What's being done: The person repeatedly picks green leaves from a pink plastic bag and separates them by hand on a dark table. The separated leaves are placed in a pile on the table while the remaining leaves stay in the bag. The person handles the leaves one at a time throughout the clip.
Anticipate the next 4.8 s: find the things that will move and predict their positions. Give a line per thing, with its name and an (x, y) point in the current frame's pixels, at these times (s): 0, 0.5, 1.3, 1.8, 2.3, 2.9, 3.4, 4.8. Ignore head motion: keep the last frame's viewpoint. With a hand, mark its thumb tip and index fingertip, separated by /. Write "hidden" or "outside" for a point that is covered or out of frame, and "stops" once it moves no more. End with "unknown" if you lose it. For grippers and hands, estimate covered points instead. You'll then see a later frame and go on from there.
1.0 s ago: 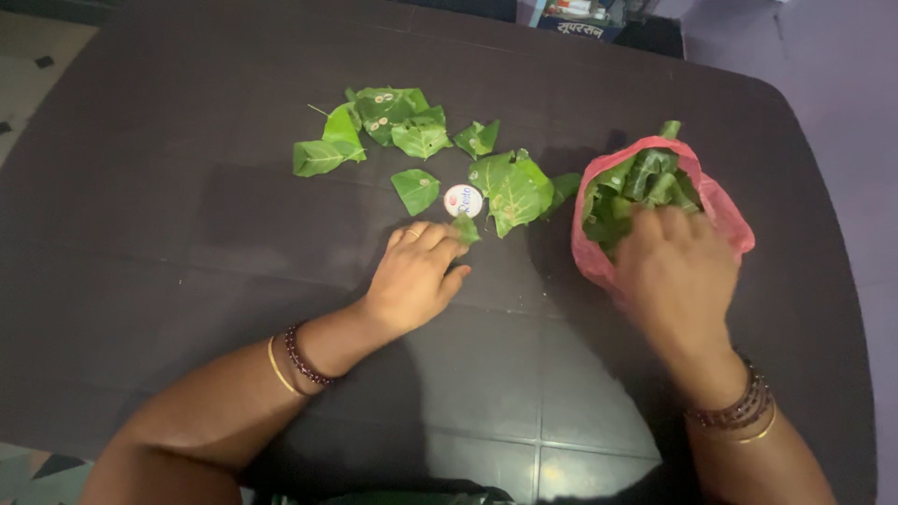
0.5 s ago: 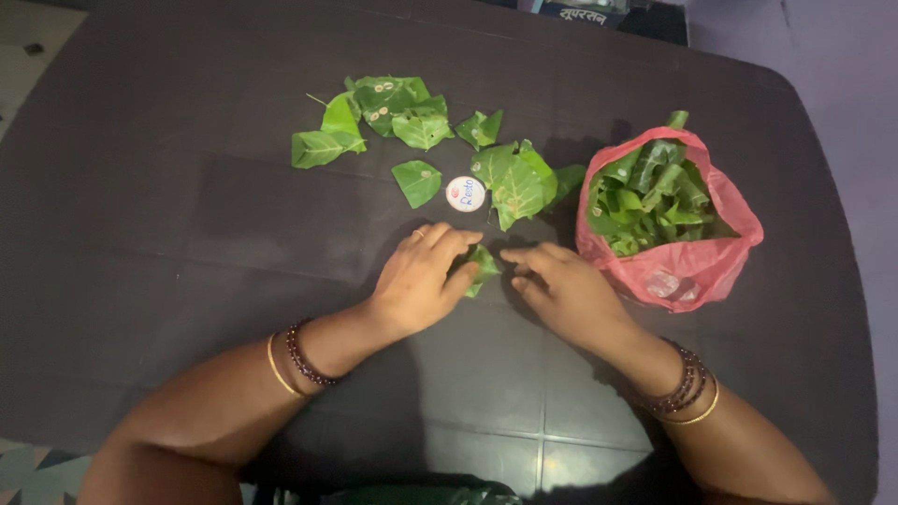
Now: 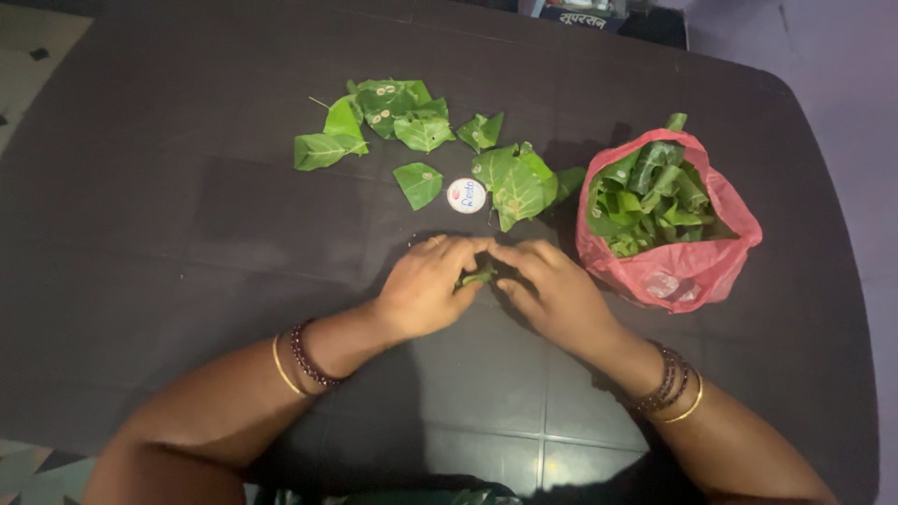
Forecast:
small green leaf piece: (478, 275) (484, 287) (481, 310) (478, 294) (478, 294) (481, 299) (472, 290) (477, 282)
left hand: (474, 284)/(487, 240) (488, 289)/(493, 266) (485, 311)/(490, 309) (488, 317)/(489, 299) (485, 298)/(489, 296) (485, 294)/(489, 298) stops
right hand: (503, 288)/(495, 250) (501, 294)/(503, 287) (501, 302)/(491, 283) (502, 289)/(506, 285) (502, 297)/(502, 283) (499, 294)/(494, 289) (499, 308)/(498, 295) (499, 296)/(497, 291)

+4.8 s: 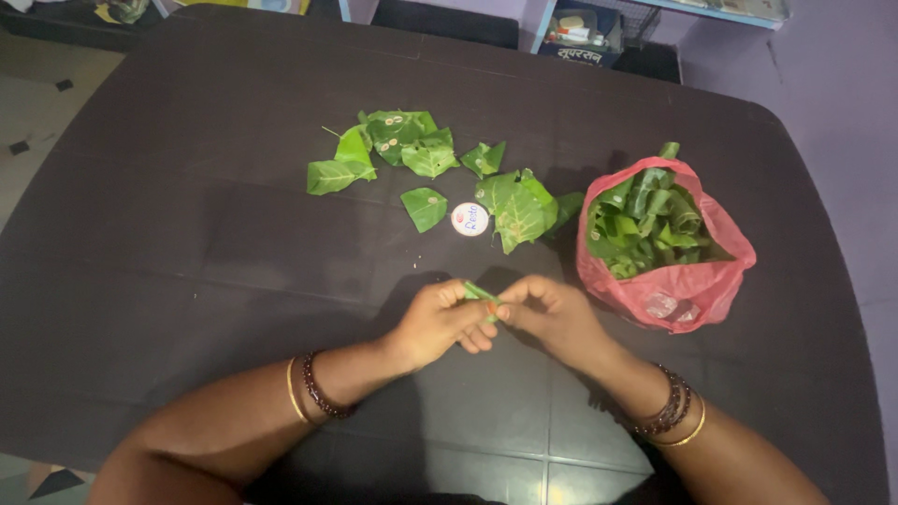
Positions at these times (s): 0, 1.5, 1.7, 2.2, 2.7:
small green leaf piece: (481, 297) (477, 292) (485, 294) (710, 193) hidden
left hand: (486, 304)/(492, 310) (484, 299)/(486, 305) (484, 302)/(489, 303) (494, 315)/(502, 295) (495, 313)/(506, 300)
right hand: (502, 311)/(501, 307) (507, 323)/(495, 298) (503, 312)/(501, 295) (714, 206)/(715, 204) (660, 219)/(657, 213)

